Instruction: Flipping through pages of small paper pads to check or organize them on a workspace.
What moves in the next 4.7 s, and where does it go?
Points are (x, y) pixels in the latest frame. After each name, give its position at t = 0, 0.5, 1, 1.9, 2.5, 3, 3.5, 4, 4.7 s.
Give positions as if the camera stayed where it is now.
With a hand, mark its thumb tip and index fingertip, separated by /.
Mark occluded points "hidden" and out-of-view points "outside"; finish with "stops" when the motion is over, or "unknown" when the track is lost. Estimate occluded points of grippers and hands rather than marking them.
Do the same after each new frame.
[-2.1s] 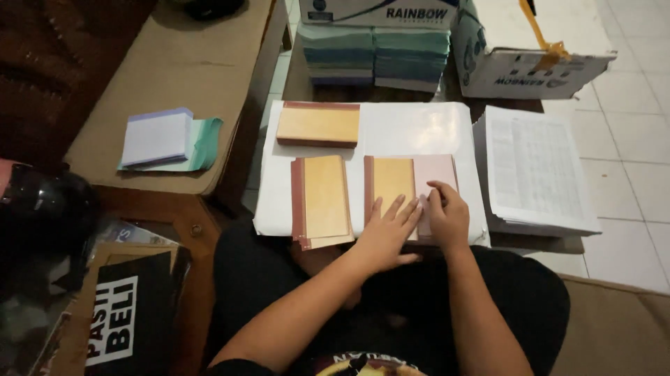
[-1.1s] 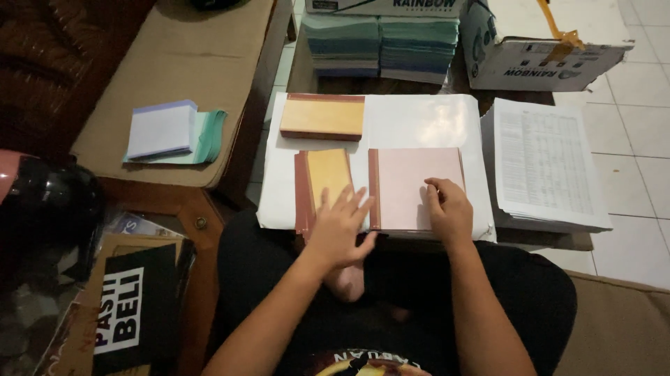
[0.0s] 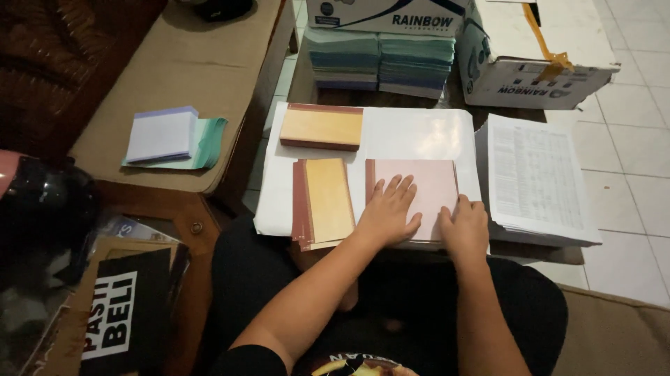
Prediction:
yellow and maroon folding card with pink inside: (414, 198) (421, 197) (406, 194) (399, 193) (394, 197) stops
left hand: (422, 216)/(414, 188) (423, 204)/(415, 186) (427, 191)/(417, 186) (416, 187)/(419, 187) (402, 202)/(406, 184) (411, 191)/(420, 169) (403, 186)/(401, 159) (401, 182)/(400, 158) (410, 182)/(417, 164)
right hand: (445, 208)/(462, 199) (458, 200)/(442, 191) (436, 206)/(422, 195) (414, 212)/(412, 191) (419, 217)/(409, 192) (419, 221)/(409, 194) (420, 219)/(409, 189) (414, 201)/(412, 174) (416, 208)/(414, 184)

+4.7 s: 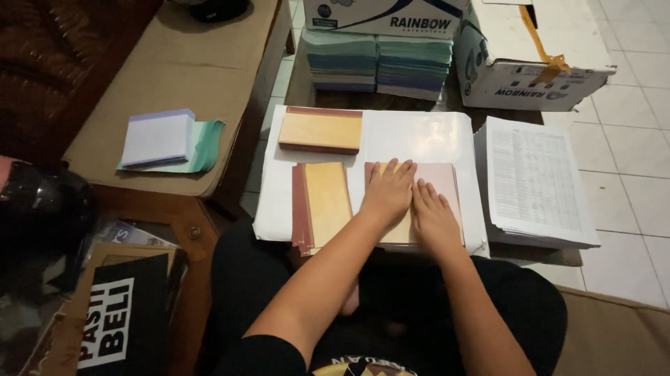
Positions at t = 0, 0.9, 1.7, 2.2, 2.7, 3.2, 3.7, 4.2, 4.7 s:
yellow and maroon folding card with pink inside: (390, 202) (392, 202) (391, 221) (368, 199) (326, 203) stops
yellow and maroon folding card with pink inside: (438, 183) (438, 183) (438, 183) (438, 183) (438, 183) (438, 183) (438, 183) (432, 201) (418, 201)
left hand: (409, 185)/(415, 167) (413, 177)/(415, 160) (415, 276)/(418, 221) (385, 230)/(398, 209) (377, 236)/(356, 210) (417, 212)/(419, 185) (421, 211)/(414, 184) (419, 207)/(415, 186) (423, 186)/(418, 189)
right hand: (415, 211)/(413, 186) (417, 204)/(416, 180) (422, 212)/(418, 184) (422, 206)/(422, 184) (422, 206)/(423, 185) (420, 206)/(423, 184) (440, 214)/(458, 203) (452, 202)/(453, 187) (443, 203)/(423, 196)

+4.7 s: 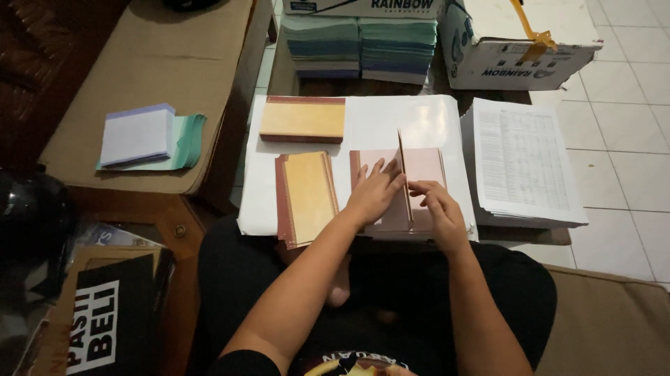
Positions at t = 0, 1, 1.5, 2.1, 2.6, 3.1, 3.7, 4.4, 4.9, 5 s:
yellow and maroon folding card with pink inside: (394, 190) (376, 189) (373, 193) (372, 193) (367, 194) (373, 192) stops
left hand: (408, 174)/(405, 176) (386, 187)/(393, 168) (388, 179)/(399, 153) (389, 178)/(391, 152) (388, 177)/(390, 151) (390, 175)/(390, 151) (392, 176)/(397, 155) (397, 171)/(402, 156) (399, 168)/(401, 150) (399, 165)/(401, 150)
right hand: (429, 190)/(409, 183) (407, 209)/(396, 181) (411, 220)/(397, 190) (400, 174)/(394, 149) (408, 221)/(401, 192) (402, 180)/(394, 152) (406, 202)/(401, 174) (409, 224)/(404, 193) (406, 198)/(402, 171) (406, 199)/(402, 173)

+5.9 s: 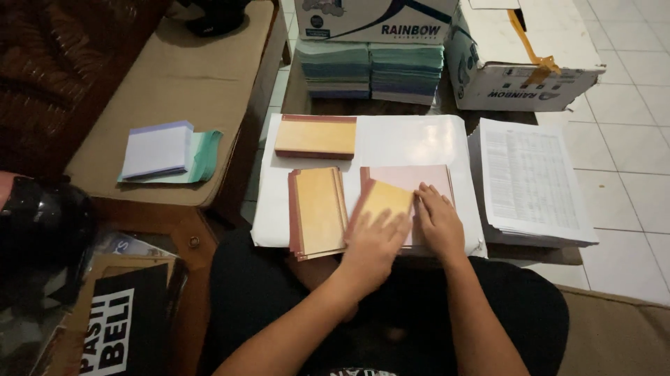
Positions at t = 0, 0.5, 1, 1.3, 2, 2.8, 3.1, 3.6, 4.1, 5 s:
yellow and maroon folding card with pink inside: (380, 218) (326, 210) stops
yellow and maroon folding card with pink inside: (412, 188) (412, 188) (412, 188) (412, 188) (412, 188) (408, 203) (409, 204) (404, 204) (385, 205) (376, 199)
left hand: (397, 246)/(410, 223) (361, 244)/(359, 216) (410, 211)/(412, 188) (409, 213)/(412, 186) (414, 213)/(408, 189) (411, 212)/(408, 189) (411, 212)/(408, 189) (409, 214)/(408, 188) (403, 194)/(408, 178) (398, 187)/(401, 166)
right hand: (420, 205)/(415, 191) (413, 208)/(416, 191) (414, 212)/(415, 190) (419, 210)/(420, 195) (442, 208)/(456, 199) (441, 208)/(450, 190) (437, 210)/(448, 194) (434, 202)/(419, 195) (419, 221)/(401, 204) (411, 194)/(406, 168)

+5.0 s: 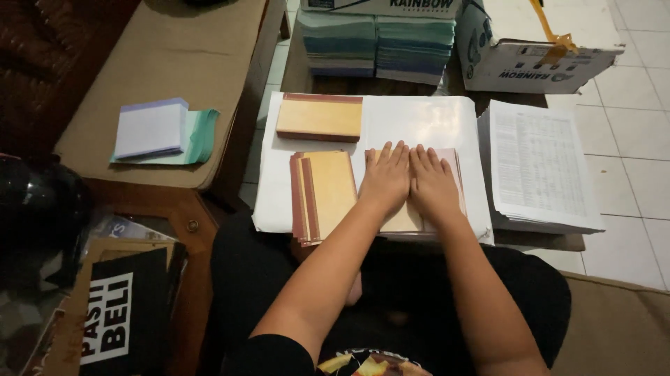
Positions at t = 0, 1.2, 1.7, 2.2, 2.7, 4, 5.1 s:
yellow and maroon folding card with pink inside: (393, 190) (392, 192) (392, 190) (394, 196) (342, 178) (328, 192) (328, 192)
yellow and maroon folding card with pink inside: (448, 167) (448, 167) (448, 167) (448, 167) (448, 167) (448, 167) (454, 193)
left hand: (404, 172)/(407, 151) (412, 167)/(417, 151) (416, 168)/(418, 152) (404, 239)/(422, 221) (368, 218)/(375, 198) (423, 201)/(416, 174) (423, 181)/(419, 181)
right hand: (416, 180)/(411, 152) (423, 232)/(419, 198) (420, 193)/(417, 170) (435, 183)/(435, 167) (431, 184)/(428, 173) (450, 198)/(464, 190) (469, 187)/(458, 173)

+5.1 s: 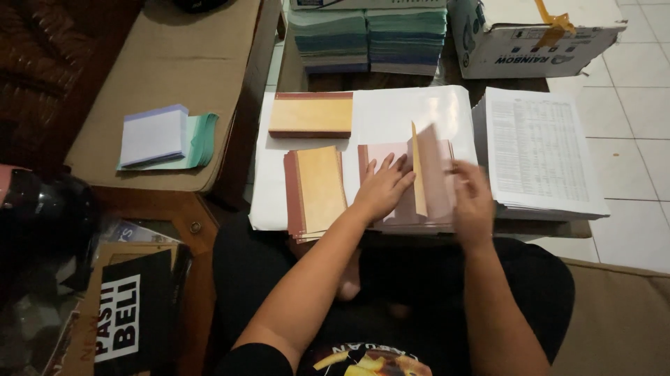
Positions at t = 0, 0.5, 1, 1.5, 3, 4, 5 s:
yellow and maroon folding card with pink inside: (406, 183) (393, 180) (377, 191) (364, 184) (390, 192) (383, 192) (343, 203)
left hand: (416, 174)/(414, 174) (391, 187)/(370, 134) (405, 178)/(403, 153) (403, 178)/(398, 152) (410, 179)/(406, 148) (406, 176)/(410, 154) (363, 226)/(378, 205)
right hand: (460, 178)/(449, 164) (414, 198)/(407, 175) (414, 202)/(405, 179) (413, 181)/(402, 158) (357, 294)/(369, 302) (417, 197)/(411, 171) (424, 192)/(418, 171)

